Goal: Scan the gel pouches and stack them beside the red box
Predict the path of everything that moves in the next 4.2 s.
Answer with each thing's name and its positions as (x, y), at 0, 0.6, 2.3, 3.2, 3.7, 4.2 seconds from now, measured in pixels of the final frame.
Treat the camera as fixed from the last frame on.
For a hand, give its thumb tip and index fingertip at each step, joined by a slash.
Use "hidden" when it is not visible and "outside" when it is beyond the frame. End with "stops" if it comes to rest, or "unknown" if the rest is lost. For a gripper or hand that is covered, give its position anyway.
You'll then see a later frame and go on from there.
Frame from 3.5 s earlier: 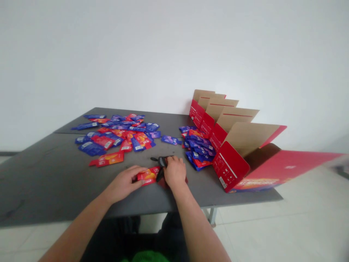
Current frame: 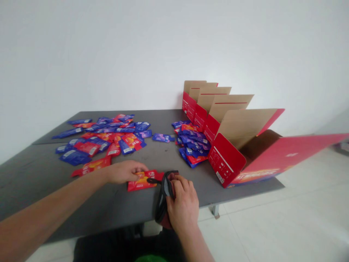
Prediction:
black handheld barcode scanner: (166, 196) (167, 196) (167, 186) (166, 190) (167, 187) (169, 195)
red and orange gel pouch: hidden (140, 185) (192, 134) stops
blue and purple gel pouch: (163, 138) (163, 138) (164, 137) (160, 136) (206, 180) (206, 180)

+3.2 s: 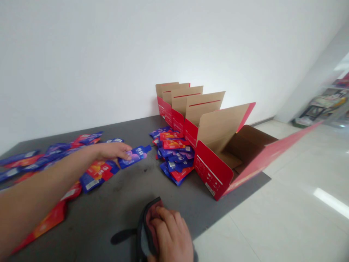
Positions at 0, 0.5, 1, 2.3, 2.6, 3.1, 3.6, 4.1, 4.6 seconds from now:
black handheld barcode scanner: (148, 231) (148, 227) (152, 238) (156, 230) (156, 231) (114, 245) (122, 219) (120, 220) (118, 225)
blue and purple gel pouch: (134, 156) (196, 195) stops
red and orange gel pouch: (44, 224) (44, 224) (44, 224) hidden (57, 215) (99, 226) (104, 236) (104, 239) (102, 240)
left hand: (134, 159)/(132, 158) (171, 147)/(169, 146) (64, 172)/(66, 170) unknown
right hand: (156, 236)/(150, 225) (152, 229)/(150, 224) (158, 233)/(152, 220) (157, 228)/(155, 212) (157, 228)/(154, 212) (117, 235)/(114, 226) (122, 212)/(121, 204) (122, 210)/(124, 205) (122, 215)/(123, 210)

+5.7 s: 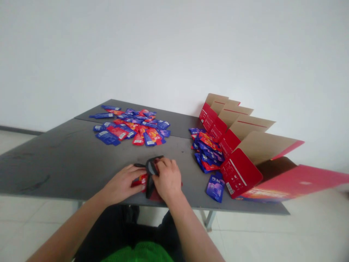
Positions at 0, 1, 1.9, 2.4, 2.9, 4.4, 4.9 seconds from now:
black handheld barcode scanner: (152, 175) (149, 175) (167, 170) (174, 171) (176, 172) (166, 161) (169, 160)
red and orange gel pouch: (141, 180) (138, 180) (150, 178) (154, 177) (154, 177) (155, 167) (157, 168)
left hand: (142, 184)/(149, 174) (142, 184)/(148, 175) (143, 183)/(149, 173) (143, 183)/(149, 173) (145, 185)/(148, 173) (149, 172)/(147, 177) (149, 172)/(147, 176)
right hand: (156, 171)/(156, 166) (155, 171)/(155, 166) (169, 165)/(169, 161) (178, 167)/(177, 165) (180, 170)/(180, 165) (165, 158)/(166, 158) (170, 156)/(170, 156)

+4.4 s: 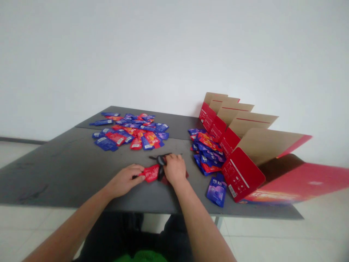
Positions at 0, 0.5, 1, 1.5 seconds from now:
right hand: (162, 163)/(163, 162) (167, 160)/(168, 160) stops

